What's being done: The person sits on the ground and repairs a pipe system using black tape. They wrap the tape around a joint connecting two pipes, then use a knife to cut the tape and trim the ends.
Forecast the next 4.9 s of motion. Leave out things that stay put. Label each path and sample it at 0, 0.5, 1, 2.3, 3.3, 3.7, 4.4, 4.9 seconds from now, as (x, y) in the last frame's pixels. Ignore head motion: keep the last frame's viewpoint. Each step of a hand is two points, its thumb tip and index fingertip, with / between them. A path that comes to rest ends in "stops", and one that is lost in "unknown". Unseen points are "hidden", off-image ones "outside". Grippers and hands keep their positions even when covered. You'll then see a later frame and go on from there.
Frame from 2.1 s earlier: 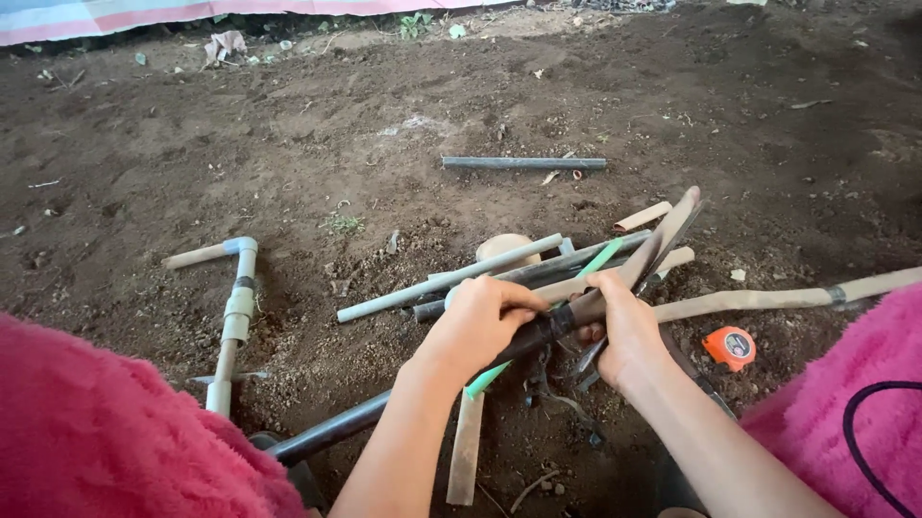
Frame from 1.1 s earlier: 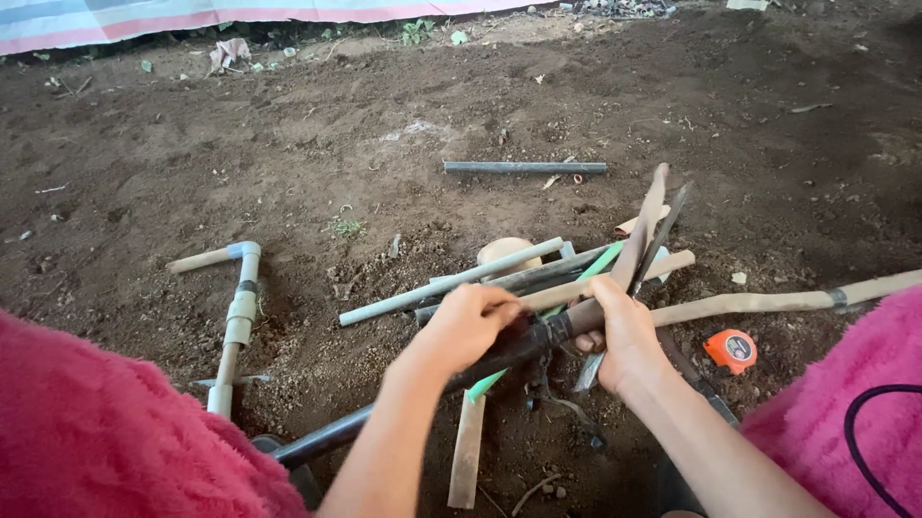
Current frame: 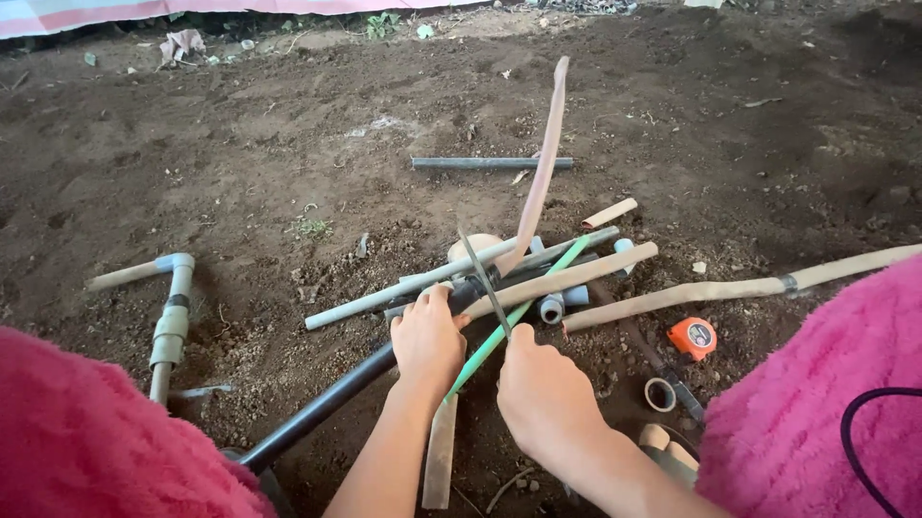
black pipe joined to pinkish hose: (458, 298) (474, 323) (480, 324) (528, 320) (476, 320) (477, 325) (512, 309) (512, 309)
knife blade with wrapped handle: (494, 299) (507, 302) (610, 297) (679, 277) (559, 284) (524, 312) (563, 331) (573, 325)
gray pipe assembly with blue elbow: (174, 317) (174, 317) (174, 317) (174, 317) (167, 324) (181, 325) (290, 262) (290, 262)
short gray pipe with elbow fittings: (142, 435) (142, 435) (142, 435) (142, 435) (145, 447) (166, 453) (460, 287) (496, 329)
left hand: (461, 318)/(446, 295) (481, 341)/(465, 318) (496, 337)/(485, 318) (359, 384)/(375, 389) (203, 473)/(153, 488) (190, 483)/(158, 511) (468, 274)/(462, 278) (475, 292)/(470, 316)
right hand: (514, 370)/(523, 368) (522, 344)/(526, 351) (585, 292)/(592, 304) (637, 268)/(642, 284) (536, 299)/(531, 300) (503, 325)/(492, 325) (551, 344)/(542, 344) (562, 318)/(553, 338)

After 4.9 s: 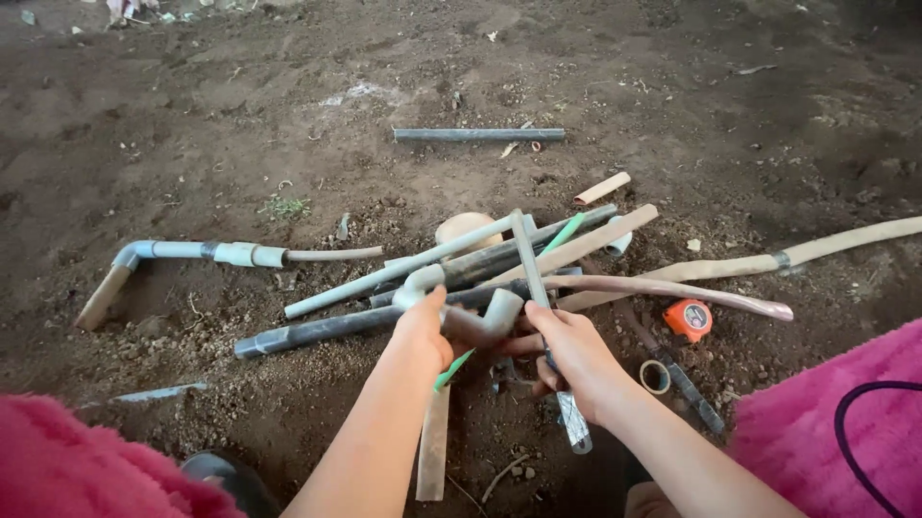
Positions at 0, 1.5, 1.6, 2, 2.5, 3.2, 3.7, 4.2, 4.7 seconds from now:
black pipe joined to pinkish hose: (483, 296) (419, 239) (417, 254) (343, 231) stops
knife blade with wrapped handle: (543, 309) (600, 360) (592, 362) (545, 353) (541, 310) (563, 352) (520, 401) (550, 386) (477, 386)
short gray pipe with elbow fittings: (461, 317) (389, 241) stops
green pipe: (547, 250) (547, 250) (547, 250) (495, 296) (473, 244) stops
black rubber tape strip: (415, 353) (415, 353) (415, 353) (415, 353) (415, 353) (415, 353) (386, 333) (374, 336) (363, 351)
dusty black tape strip: (516, 382) (516, 382) (516, 382) (516, 382) (516, 382) (516, 382) (516, 382) (576, 361) (551, 361)
left hand: (440, 273)/(435, 298) (379, 271)/(377, 259) (379, 285)/(376, 264) (438, 349)/(439, 386) (464, 361)/(474, 382) (334, 298)/(337, 293) (353, 350)/(356, 358) (386, 354)/(390, 364) (261, 410)/(200, 390)
right hand: (532, 304)/(522, 323) (615, 387)/(600, 385) (602, 388)/(592, 390) (537, 352)/(520, 345) (536, 312)/(521, 301) (565, 385)/(564, 371) (545, 439)/(542, 421) (568, 424)/(559, 424) (486, 406)/(476, 414)

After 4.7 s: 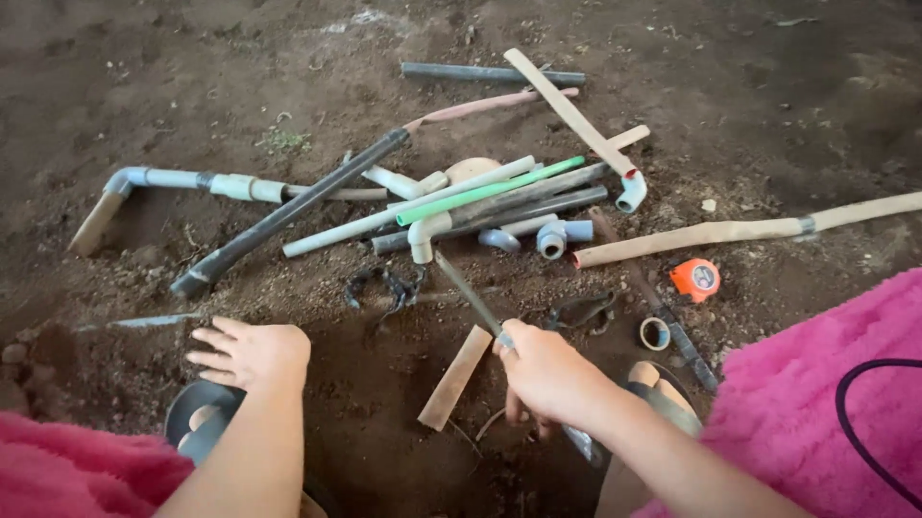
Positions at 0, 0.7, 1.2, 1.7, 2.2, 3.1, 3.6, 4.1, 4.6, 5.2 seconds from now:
knife blade with wrapped handle: (500, 334) (484, 335) (484, 331) (626, 315) (633, 344) (602, 308) (585, 306) (605, 286) (583, 288) (585, 265)
short flat tan hose piece: (455, 377) (455, 377) (455, 377) (455, 377) (455, 377) (455, 377) (491, 367) (546, 338) (534, 266) (535, 281)
dusty black tape strip: (581, 314) (581, 314) (581, 314) (581, 327) (596, 329) (575, 344) stops
left hand: (274, 346)/(213, 322) (306, 345)/(260, 292) (339, 338)/(290, 294) (369, 323)/(321, 296) (404, 311)/(341, 287) (415, 288)/(409, 293) (483, 348)/(459, 353) (535, 323)/(510, 312) (493, 243)/(483, 248) (502, 239)/(513, 248)
right hand: (509, 354)/(497, 362) (490, 349)/(486, 364) (496, 348)/(492, 358) (607, 371)/(611, 367) (621, 373)/(606, 335) (591, 328)/(594, 301) (576, 322)/(573, 303) (589, 299)/(589, 276) (556, 288)/(576, 289) (539, 280)/(580, 257)

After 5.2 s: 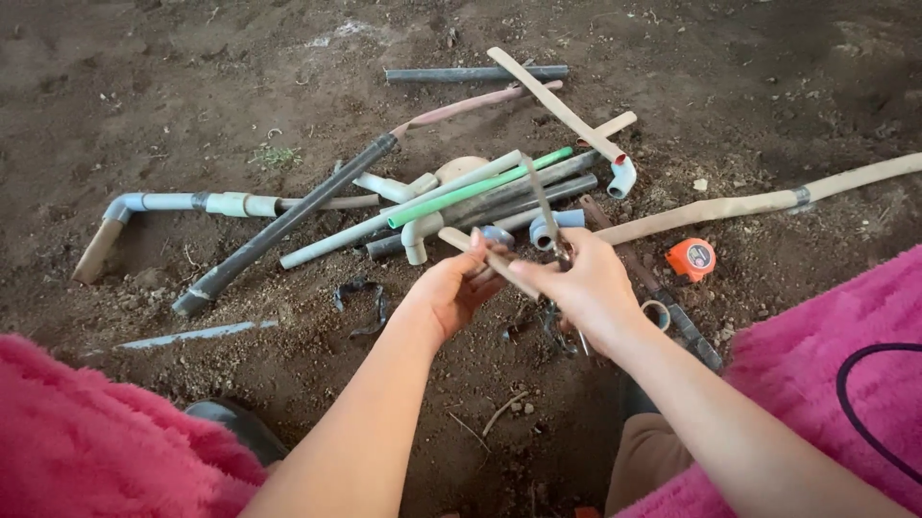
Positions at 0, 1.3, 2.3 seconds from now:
knife blade with wrapped handle: (559, 248) (515, 281) (506, 289)
short flat tan hose piece: (490, 262) (490, 282) (471, 306)
left hand: (478, 230)/(491, 238) (470, 254)/(480, 268) (374, 294)/(423, 269)
right hand: (514, 266)/(555, 240) (492, 299)/(533, 267) (492, 337)/(517, 253)

